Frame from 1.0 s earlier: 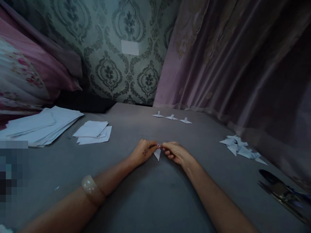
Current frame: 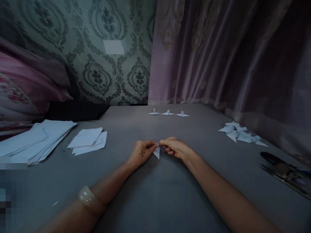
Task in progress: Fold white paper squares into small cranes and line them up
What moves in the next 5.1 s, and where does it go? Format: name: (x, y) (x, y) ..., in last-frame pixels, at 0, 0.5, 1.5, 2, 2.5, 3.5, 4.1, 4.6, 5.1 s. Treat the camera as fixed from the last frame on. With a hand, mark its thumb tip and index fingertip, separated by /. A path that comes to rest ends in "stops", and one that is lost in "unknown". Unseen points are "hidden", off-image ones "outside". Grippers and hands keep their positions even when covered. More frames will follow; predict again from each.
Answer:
white paper crane: (157, 151) (158, 151) (153, 144) (154, 143) (154, 149) stops
left hand: (157, 145)/(159, 148) (157, 145)/(158, 149) (146, 142)/(148, 142) (152, 149)/(150, 148) (152, 146)/(153, 146) (152, 144)/(154, 144) (152, 145)/(155, 144) stops
right hand: (159, 144)/(163, 145) (160, 144)/(164, 144) (162, 143)/(162, 145) (157, 147)/(156, 145) (157, 145)/(156, 144) (154, 144)/(154, 146) (153, 142)/(153, 147) (152, 144)/(155, 147) (156, 144)/(158, 145)

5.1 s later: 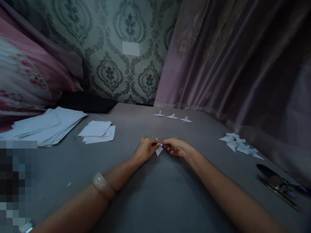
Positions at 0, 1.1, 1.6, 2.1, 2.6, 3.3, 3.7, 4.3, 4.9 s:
white paper crane: (159, 148) (160, 148) (161, 148) (161, 148) (147, 137) (148, 136) (149, 136) (146, 116) (147, 113)
left hand: (160, 145)/(161, 146) (160, 145)/(162, 146) (160, 145)/(162, 146) (160, 144)/(161, 146) (147, 137)/(144, 131) (148, 134)/(146, 133) (148, 134)/(145, 132) (145, 117)/(143, 117) (147, 113)/(145, 115)

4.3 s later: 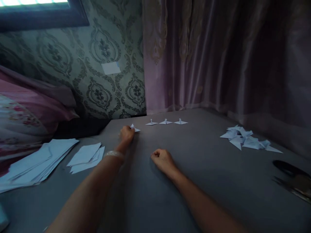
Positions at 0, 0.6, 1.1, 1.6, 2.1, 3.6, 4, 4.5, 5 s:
white paper square: (85, 154) (85, 154) (85, 154) (85, 154) (84, 153) (84, 142) (137, 158) (142, 162) (145, 158)
right hand: (153, 156)/(151, 158) (153, 156)/(151, 158) (154, 156)/(151, 157) (152, 156)/(151, 158) (152, 155)/(152, 159) (148, 157)/(150, 160) (152, 160)/(147, 144) (150, 168)/(146, 168) (152, 158)/(155, 164)

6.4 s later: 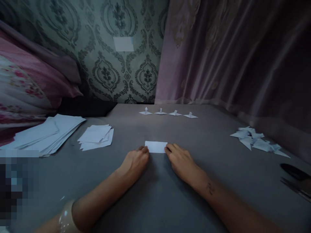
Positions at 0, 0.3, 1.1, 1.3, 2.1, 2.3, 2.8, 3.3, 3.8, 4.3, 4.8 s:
white paper square: (156, 147) (157, 147) (160, 140) (152, 142) (158, 152) stops
left hand: (143, 157)/(148, 158) (145, 150)/(146, 151) (153, 144)/(153, 147) (148, 138)/(149, 141) (153, 158)/(154, 159) (154, 153)/(153, 159) (155, 151)/(152, 158) (155, 152)/(152, 157) (155, 153)/(152, 157) (151, 158)/(155, 158) (154, 150)/(153, 158)
right hand: (173, 155)/(165, 153) (171, 153)/(166, 151) (171, 142)/(169, 136) (171, 147)/(166, 135) (160, 156)/(160, 159) (161, 153)/(162, 160) (162, 153)/(165, 159) (163, 154)/(165, 159) (163, 154)/(164, 159) (163, 157)/(159, 157) (162, 150)/(163, 159)

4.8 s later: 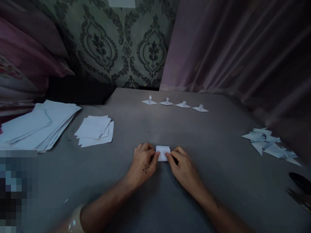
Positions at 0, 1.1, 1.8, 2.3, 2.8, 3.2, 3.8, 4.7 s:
white paper square: (163, 153) (162, 153) (162, 155) (163, 157) (162, 162) (161, 162) (164, 158) (167, 156)
left hand: (159, 153)/(158, 159) (159, 150)/(155, 158) (160, 151)/(158, 150) (156, 164)/(159, 162) (153, 172)/(159, 165) (150, 172)/(156, 169) (163, 165)/(161, 160) (159, 157)/(160, 154)
right hand: (168, 154)/(169, 162) (166, 151)/(170, 159) (167, 155)/(160, 154) (166, 174)/(161, 162) (161, 181)/(157, 166) (165, 177)/(162, 166) (176, 166)/(169, 164) (168, 158)/(168, 146)

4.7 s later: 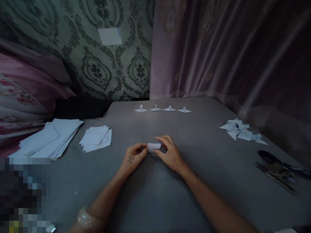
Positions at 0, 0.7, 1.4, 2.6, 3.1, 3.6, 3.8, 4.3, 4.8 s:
white paper square: (154, 148) (154, 152) (154, 151) (154, 152) (154, 152) (152, 152) (152, 152) (153, 153) (159, 152)
left hand: (148, 149)/(149, 148) (150, 154)/(151, 154) (150, 151)/(149, 153) (150, 152)/(148, 154) (151, 151)/(148, 154) (147, 152)/(145, 152) (145, 151)/(146, 152) (150, 155)/(152, 155) (152, 155)/(154, 155)
right hand: (156, 149)/(155, 140) (158, 156)/(155, 156) (158, 150)/(159, 155) (158, 151)/(159, 155) (158, 151)/(161, 155) (159, 154)/(151, 153) (156, 157)/(149, 155) (165, 159)/(156, 158) (168, 150)/(163, 147)

